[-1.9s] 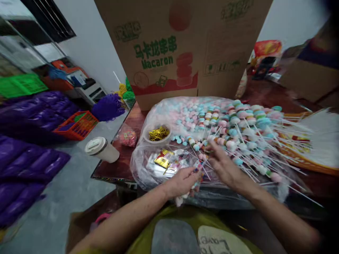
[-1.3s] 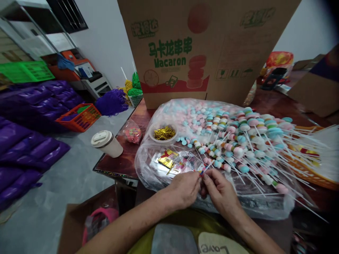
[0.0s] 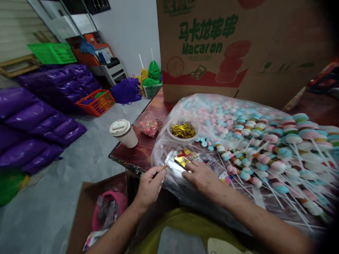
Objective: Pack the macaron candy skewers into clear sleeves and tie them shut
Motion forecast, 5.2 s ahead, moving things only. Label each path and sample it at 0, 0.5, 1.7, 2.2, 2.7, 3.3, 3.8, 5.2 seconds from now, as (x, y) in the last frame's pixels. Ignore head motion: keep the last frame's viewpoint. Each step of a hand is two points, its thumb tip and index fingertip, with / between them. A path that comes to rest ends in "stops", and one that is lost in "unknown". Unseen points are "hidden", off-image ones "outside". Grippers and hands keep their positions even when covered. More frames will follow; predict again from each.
sleeved pastel candy skewer: (160, 175) (192, 189) (206, 198) (224, 193) (222, 166) hidden hidden hidden
gold twist tie: hidden (205, 186) (218, 183) (229, 178) (221, 181) hidden hidden hidden
left hand: (167, 173)/(168, 174) (200, 176)/(198, 180) (214, 185)/(208, 194) (230, 180)/(212, 165) (219, 183)/(226, 190) (243, 211)/(233, 212) (223, 166)/(223, 166) (215, 166)/(219, 167)
right hand: (188, 175)/(188, 180) (208, 169)/(205, 161) (217, 188)/(219, 195) (242, 192)/(232, 195) (230, 182)/(235, 195) unknown

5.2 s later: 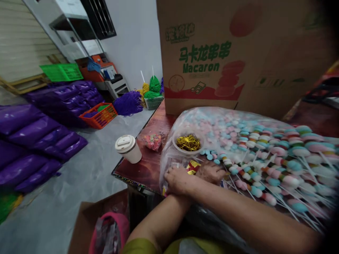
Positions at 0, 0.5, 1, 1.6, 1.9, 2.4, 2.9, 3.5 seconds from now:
pink and white candy skewer: hidden hidden hidden (319, 211) (309, 216) (306, 230) (283, 233) (266, 229)
clear sleeve with colorful printed edge: hidden (215, 179) (258, 215) (253, 198) (256, 201) (268, 214) (271, 228) (266, 229)
left hand: (225, 182)/(229, 184) (231, 172)/(230, 175) (254, 217)/(246, 220) (242, 202)/(242, 203) (246, 204)/(245, 203) (254, 208)/(245, 209) outside/(263, 223) (281, 247)/(269, 237)
right hand: (161, 170)/(161, 162) (229, 171)/(224, 159) (280, 218)/(281, 235) outside outside outside outside/(325, 253) (296, 242)/(283, 243)

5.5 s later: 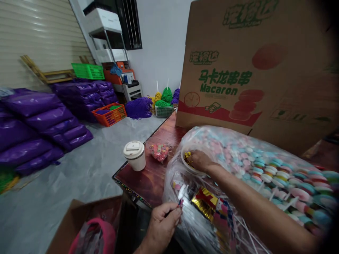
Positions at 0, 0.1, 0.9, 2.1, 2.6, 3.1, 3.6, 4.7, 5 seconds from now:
pink and white candy skewer: (176, 215) (174, 216) (182, 225) outside outside outside outside hidden hidden
clear sleeve with colorful printed edge: (177, 212) (175, 212) (182, 221) outside outside outside outside hidden hidden
gold twist tie: hidden hidden (197, 152) outside outside outside hidden hidden hidden
left hand: (180, 209)/(181, 218) (178, 208)/(180, 216) (188, 199)/(189, 205) outside outside outside (247, 228)/(244, 230) (222, 229)/(215, 234) (205, 195)/(199, 188)
right hand: (186, 156)/(186, 152) (186, 156)/(187, 152) (196, 151)/(197, 150) outside outside outside outside unknown

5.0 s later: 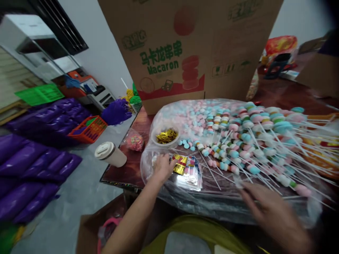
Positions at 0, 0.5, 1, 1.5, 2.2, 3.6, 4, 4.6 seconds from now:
blue and white candy skewer: (202, 149) (202, 149) (202, 149) (202, 149) (204, 148) (220, 185) (216, 187) (213, 195)
clear sleeve with colorful printed edge: (156, 162) (153, 160) (176, 168) (203, 182) (182, 166) (200, 185) (201, 186) (204, 193)
left hand: (172, 159)/(170, 157) (158, 158)/(157, 158) (173, 164)/(172, 159) (203, 188)/(202, 191) (176, 173)/(181, 173) (196, 183)/(196, 188) (207, 200)/(201, 187) (222, 218)/(211, 200)

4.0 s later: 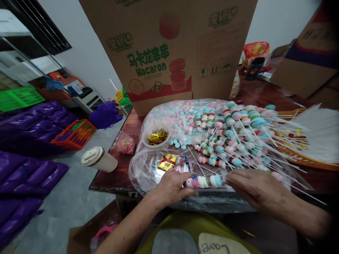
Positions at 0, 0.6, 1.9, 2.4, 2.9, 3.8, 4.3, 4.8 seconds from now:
blue and white candy skewer: (204, 182) (202, 190) (196, 191) (192, 191) (179, 204) hidden hidden (137, 196)
clear sleeve with colorful printed edge: (191, 183) (193, 189) (198, 192) (192, 191) (178, 200) (159, 185) (149, 178) (128, 191)
left hand: (196, 196)/(190, 184) (209, 210)/(200, 195) (206, 212)/(200, 199) (202, 193)/(201, 194) (183, 187)/(187, 191) unknown
right hand: (235, 184)/(234, 190) (232, 191)/(225, 192) (218, 190)/(218, 197) (200, 184)/(187, 175) (187, 172)/(179, 159) (171, 178)/(161, 173) (150, 162)/(155, 169) (147, 134)/(149, 133)

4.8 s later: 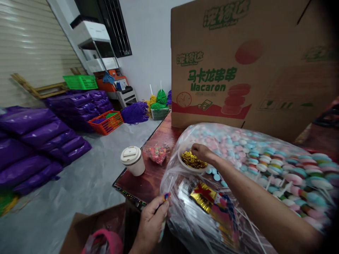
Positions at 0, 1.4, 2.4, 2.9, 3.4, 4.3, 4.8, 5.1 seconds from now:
blue and white candy skewer: (163, 222) outside outside outside outside outside outside outside
clear sleeve with colorful printed edge: (164, 217) outside outside outside outside outside stops
gold twist tie: (192, 152) (249, 241) outside outside outside outside outside outside
left hand: (169, 198)/(172, 198) (256, 240)/(257, 247) outside/(264, 246) outside/(265, 250) outside/(246, 234) outside outside outside
right hand: (188, 152)/(188, 151) (257, 246)/(252, 221) outside outside outside outside outside outside

